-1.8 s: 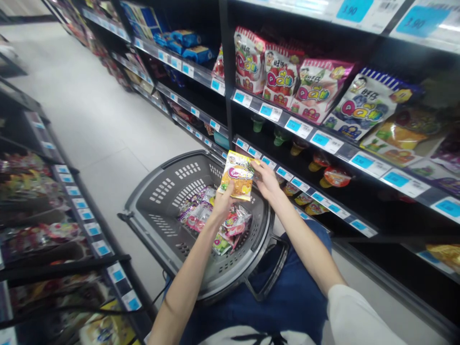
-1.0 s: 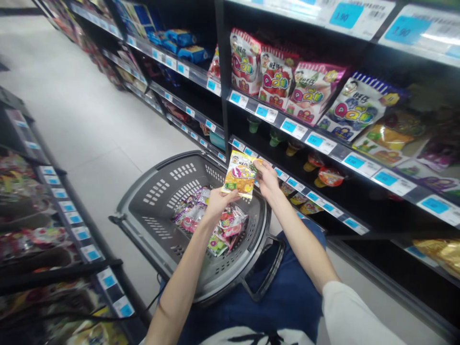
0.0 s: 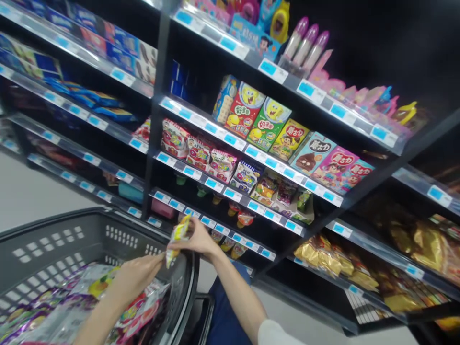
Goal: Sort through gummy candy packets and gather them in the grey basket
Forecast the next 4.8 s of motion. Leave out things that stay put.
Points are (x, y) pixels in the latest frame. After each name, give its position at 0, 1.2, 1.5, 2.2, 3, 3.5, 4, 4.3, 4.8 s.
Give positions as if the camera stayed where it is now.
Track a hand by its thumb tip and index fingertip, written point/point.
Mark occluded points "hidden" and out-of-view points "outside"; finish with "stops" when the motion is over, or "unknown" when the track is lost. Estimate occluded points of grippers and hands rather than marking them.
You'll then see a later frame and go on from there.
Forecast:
yellow gummy candy packet: (178, 240) (266, 189) (266, 189) stops
left hand: (159, 263)/(162, 263) (157, 273)/(164, 267) (156, 274)/(163, 268) (154, 275)/(163, 267) (137, 287)/(137, 288) (163, 315)/(157, 301) (140, 293)/(134, 292) (121, 304)/(115, 297) (134, 284)/(130, 276)
right hand: (170, 252)/(184, 221) (265, 180)/(274, 178) (272, 182)/(274, 179) (258, 195)/(255, 189) (158, 248)/(156, 247) (154, 280)/(154, 274) (153, 274)/(150, 271) (146, 294)/(144, 291) (133, 315)/(134, 313)

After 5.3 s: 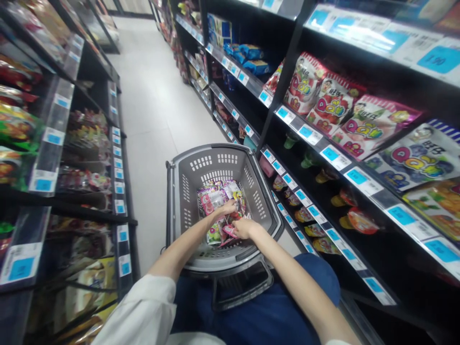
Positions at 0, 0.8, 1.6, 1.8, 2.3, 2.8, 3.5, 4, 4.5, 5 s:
yellow gummy candy packet: (232, 194) (237, 179) (266, 193) (270, 195) (267, 190) (266, 190) (265, 189) (264, 191) (263, 189) (256, 191)
left hand: (241, 209)/(239, 205) (233, 184)/(232, 180) (255, 206)/(249, 199) (258, 208)/(252, 203) (255, 204)/(248, 199) (254, 205)/(248, 199) (253, 203)/(248, 197) (244, 203)/(253, 187) (254, 202)/(255, 187) (253, 194)/(252, 190)
right hand: (235, 232)/(235, 228) (236, 198)/(241, 189) (270, 179)/(271, 178) (273, 177)/(274, 177) (274, 173)/(273, 175) (277, 173)/(275, 174) (277, 172)/(275, 175) (271, 173)/(270, 176) (282, 168)/(265, 174) (261, 178)/(261, 175)

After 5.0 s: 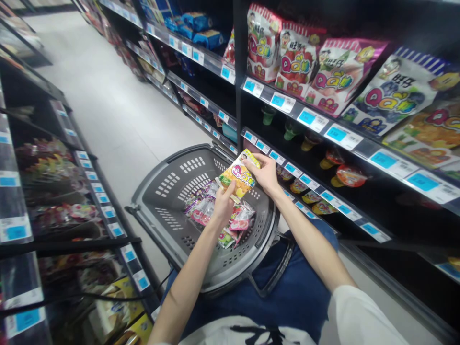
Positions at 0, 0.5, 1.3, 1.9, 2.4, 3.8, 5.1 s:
yellow gummy candy packet: (240, 175) (237, 175) (237, 175) (237, 176) (238, 177) (245, 171) (266, 177)
left hand: (238, 180)/(239, 175) (218, 176)/(218, 166) (218, 178)/(218, 168) (216, 179)/(219, 170) (216, 179)/(220, 171) (241, 188)/(242, 179) (227, 179)/(233, 170)
right hand: (243, 160)/(244, 158) (244, 158)/(243, 156) (245, 157)/(244, 157) (245, 158)/(244, 160) (250, 154)/(247, 159) (249, 158)/(248, 158) (267, 185)/(263, 174)

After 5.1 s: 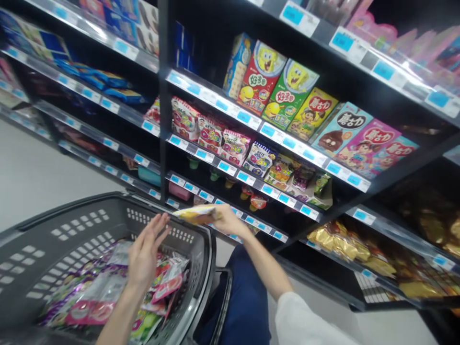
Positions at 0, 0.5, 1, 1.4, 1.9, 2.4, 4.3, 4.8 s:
yellow gummy candy packet: (197, 214) (292, 173) (280, 171) (282, 172) (279, 174) (279, 175) hidden hidden
left hand: (154, 225)/(160, 215) (167, 230)/(178, 225) (171, 231)/(175, 223) (172, 232)/(172, 221) (171, 233)/(172, 222) (156, 234)/(160, 222) (151, 283)/(145, 283) unknown
right hand: (198, 220)/(194, 212) (297, 177)/(293, 174) (283, 170)/(290, 157) (280, 178)/(279, 173) (280, 181)/(274, 168) (280, 178)/(279, 169) (170, 316)/(161, 314) (168, 315)/(157, 314)

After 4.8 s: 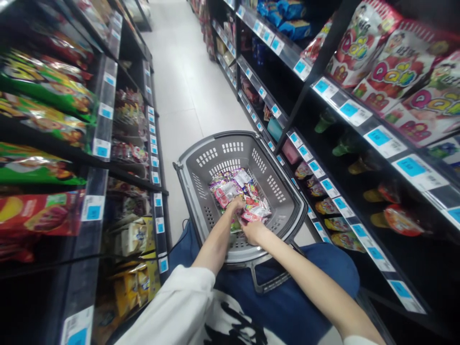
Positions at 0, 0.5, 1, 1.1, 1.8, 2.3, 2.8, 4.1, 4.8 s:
yellow gummy candy packet: hidden (238, 199) (262, 194) (263, 193) (277, 180) (281, 177) (281, 178) (289, 176) (287, 177)
right hand: (247, 236)/(242, 229) (257, 210)/(257, 202) (260, 186)/(264, 174) (262, 184)/(264, 174) (284, 163)/(288, 165) (289, 163)/(294, 166) (291, 164)/(296, 164) (319, 159)/(285, 157) (320, 157)/(282, 153)

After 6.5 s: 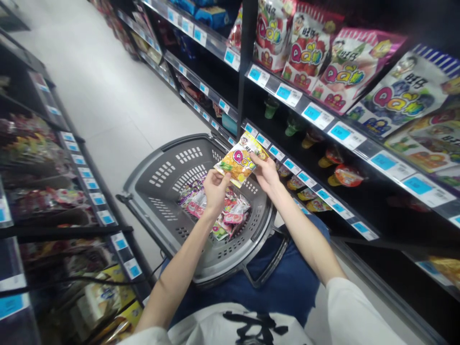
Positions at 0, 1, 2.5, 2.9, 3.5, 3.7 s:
yellow gummy candy packet: (241, 159) (239, 159) outside (459, 133) (434, 141) (443, 137)
right hand: (250, 155)/(252, 150) (240, 165)/(236, 165) (458, 142)/outside unknown

